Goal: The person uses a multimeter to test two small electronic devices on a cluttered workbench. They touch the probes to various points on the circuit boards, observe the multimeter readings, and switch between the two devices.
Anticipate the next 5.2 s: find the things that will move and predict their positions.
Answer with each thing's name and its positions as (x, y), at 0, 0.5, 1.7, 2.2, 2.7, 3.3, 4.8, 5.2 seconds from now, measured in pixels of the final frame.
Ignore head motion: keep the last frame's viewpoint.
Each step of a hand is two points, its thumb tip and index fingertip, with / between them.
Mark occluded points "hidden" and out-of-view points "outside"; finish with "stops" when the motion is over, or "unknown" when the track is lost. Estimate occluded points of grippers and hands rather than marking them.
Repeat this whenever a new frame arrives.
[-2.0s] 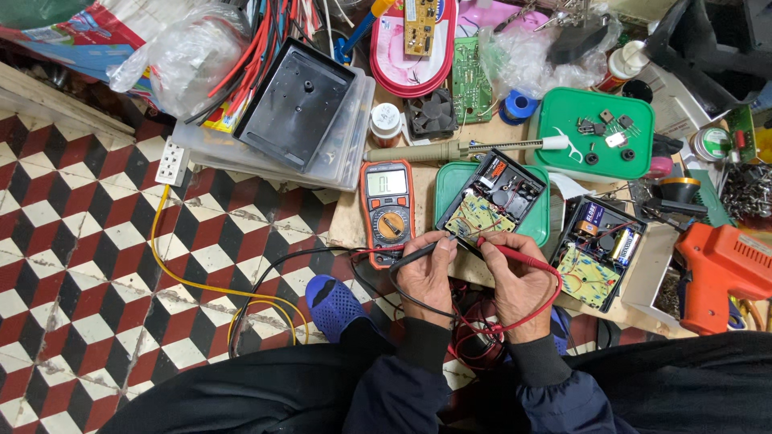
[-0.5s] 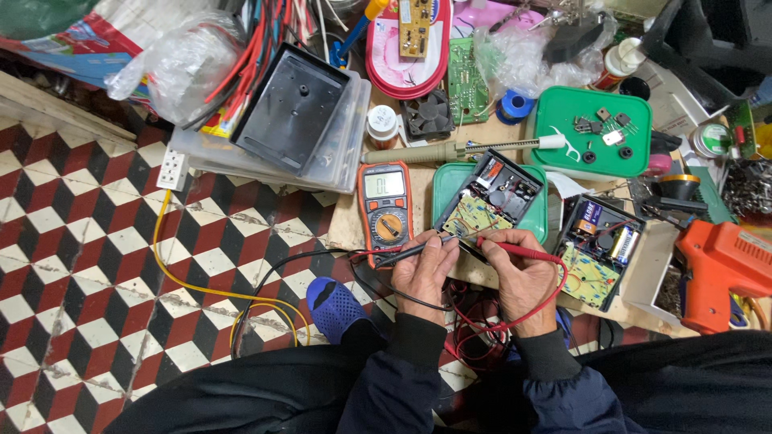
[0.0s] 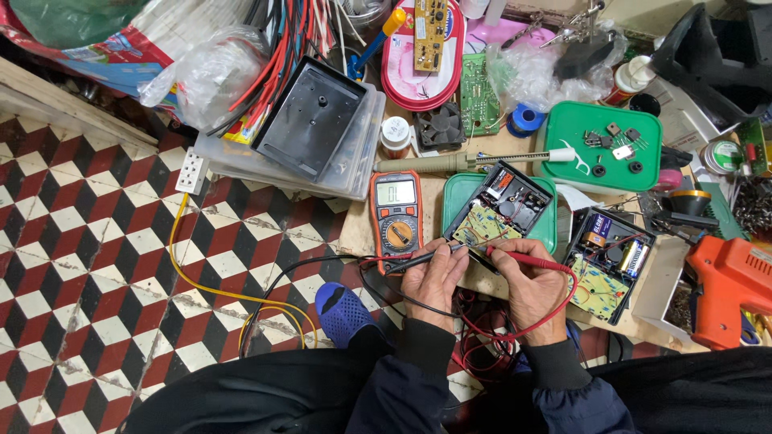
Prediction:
red multimeter probe: (521, 257) (520, 256) (396, 222) (392, 222) (384, 234) (409, 229) (562, 276) (530, 276)
black multimeter probe: (416, 260) (416, 261) (354, 287) (355, 284) (356, 283) (355, 284) (404, 269) (426, 266)
left hand: (446, 246)/(445, 242) (445, 247)/(445, 241) (379, 264)/(377, 253) (379, 262)/(377, 251) (379, 262)/(378, 251) (377, 262)/(375, 253) (430, 258)/(434, 247) (454, 252)/(453, 244)
right hand: (493, 250)/(500, 246) (493, 250)/(499, 245) (398, 236)/(405, 227) (400, 236)/(404, 224) (400, 231)/(394, 230) (412, 244)/(406, 232) (580, 264)/(536, 265) (503, 266)/(510, 261)

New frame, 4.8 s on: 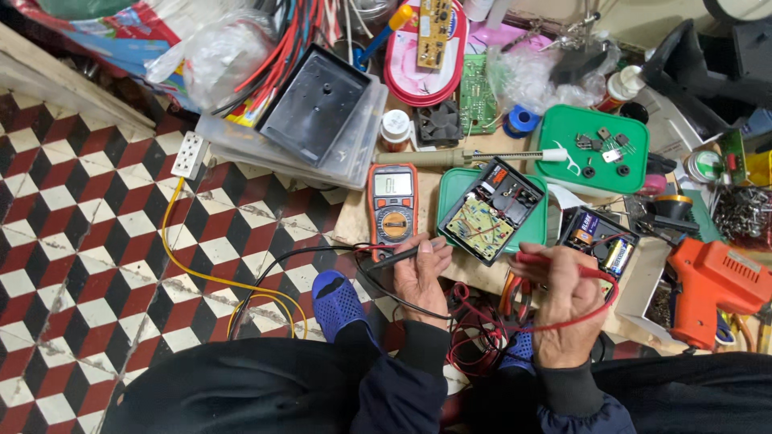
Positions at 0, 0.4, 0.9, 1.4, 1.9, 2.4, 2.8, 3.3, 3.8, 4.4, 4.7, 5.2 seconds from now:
red multimeter probe: (549, 264) (519, 265) (515, 258) stops
black multimeter probe: (397, 257) (418, 255) (423, 252) (424, 253) (419, 253) (414, 255) (413, 257) (413, 259) (412, 256) (411, 255) (409, 259) (405, 259)
left hand: (423, 247)/(427, 237) (447, 242)/(445, 235) (451, 240)/(448, 232) (452, 240)/(449, 233) (451, 238)/(448, 231) (446, 238)/(446, 231) (443, 239)/(444, 232) (442, 240)/(444, 234) (444, 238)/(444, 232) (445, 239)/(444, 232) (440, 241)/(441, 234) (436, 242)/(436, 235)
right hand: (566, 252)/(525, 254) (494, 255)/(501, 251) (485, 248)/(493, 245) stops

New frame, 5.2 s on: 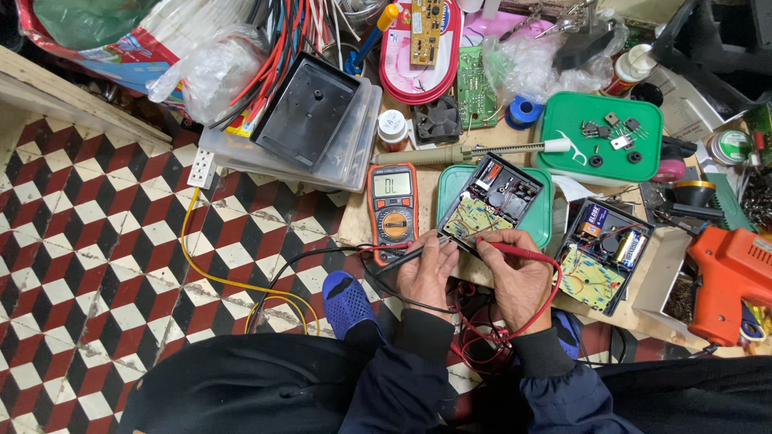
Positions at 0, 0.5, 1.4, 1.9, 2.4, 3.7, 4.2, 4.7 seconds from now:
red multimeter probe: (513, 250) (514, 251) (518, 251) (518, 250) (517, 250) (511, 252) (411, 225) (398, 219)
black multimeter probe: (404, 258) (409, 256) (410, 254) (410, 256) (408, 257) (405, 259) (342, 290) (346, 283)
small transistor: (444, 240) (451, 239) (451, 237) (449, 237) (454, 235) (444, 237) (370, 262) (376, 263)
left hand: (433, 240)/(435, 232) (442, 241)/(442, 232) (442, 237)/(442, 230) (439, 237)/(440, 232) (441, 236)/(442, 231) (438, 236)/(439, 232) (354, 268)/(361, 257) (359, 263)/(366, 249)
right hand: (481, 244)/(487, 238) (483, 243)/(489, 238) (482, 239)/(489, 235) (482, 241)/(488, 234) (483, 241)/(486, 235) (479, 246)/(484, 238) (396, 231)/(398, 218) (386, 224)/(402, 225)

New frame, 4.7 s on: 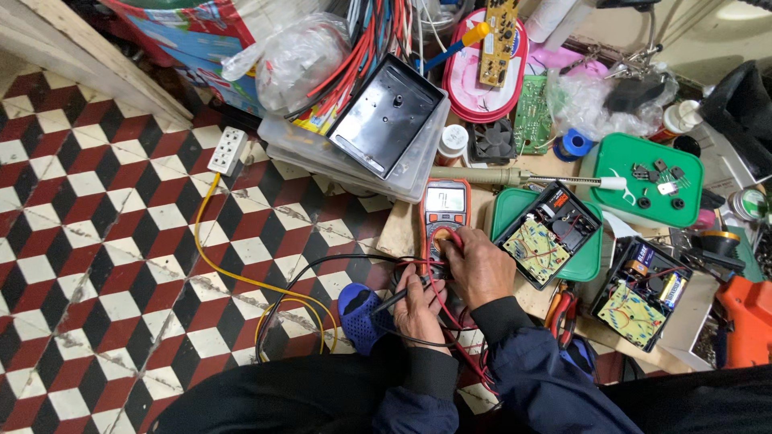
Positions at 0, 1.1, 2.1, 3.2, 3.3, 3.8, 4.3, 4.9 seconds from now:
red multimeter probe: (456, 239) (451, 233) (581, 287) stops
black multimeter probe: (392, 299) (393, 300) (472, 272) (475, 268) (475, 268) (471, 269) (467, 270) (463, 270)
small transistor: (426, 281) (423, 280) (510, 259) (515, 261) (514, 261) (512, 261) (506, 261) (503, 257)
left hand: (410, 280)/(413, 265) (413, 278)/(412, 265) (505, 261)/(498, 253) (512, 259)/(506, 252) (509, 260)/(503, 253) (508, 260)/(500, 254) (501, 257)/(494, 252) (495, 256)/(492, 250)
right hand: (444, 243)/(459, 245) (447, 243)/(458, 249) (552, 275)/(559, 270) stops

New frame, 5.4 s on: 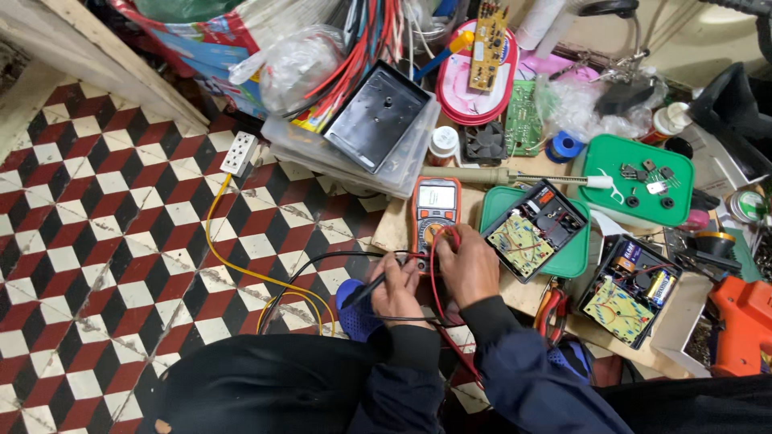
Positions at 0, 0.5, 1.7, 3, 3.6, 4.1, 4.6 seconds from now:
red multimeter probe: (454, 236) (445, 233) (566, 276) (555, 270) stops
black multimeter probe: (369, 287) (377, 287) (447, 263) stops
small transistor: (402, 259) (407, 262) (487, 253) stops
left hand: (392, 259)/(392, 254) (395, 263)/(398, 258) (479, 252)/(475, 245) stops
right hand: (439, 240)/(449, 237) (432, 232)/(447, 235) (541, 265)/(549, 258) (531, 262)/(538, 257) stops

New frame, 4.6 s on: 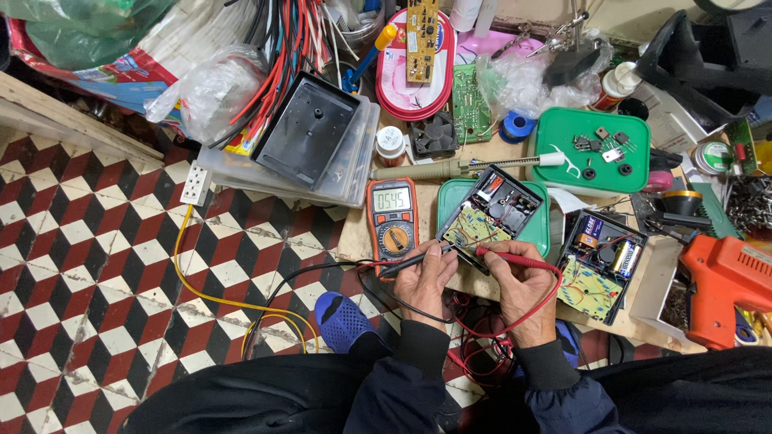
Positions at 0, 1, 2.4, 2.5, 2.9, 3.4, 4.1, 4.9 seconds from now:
left hand: (436, 247)/(436, 243) (436, 246)/(435, 243) (435, 248)/(435, 244) (435, 248)/(435, 244) (434, 248)/(434, 244) (433, 248)/(433, 244) (434, 248)/(433, 244) (432, 287)/(437, 266)
right hand: (486, 254)/(493, 248) (488, 254)/(494, 248) (488, 253)/(493, 246) (488, 252)/(492, 245) (489, 254)/(494, 246) (488, 253)/(494, 246) (488, 254)/(492, 247) (494, 285)/(494, 269)

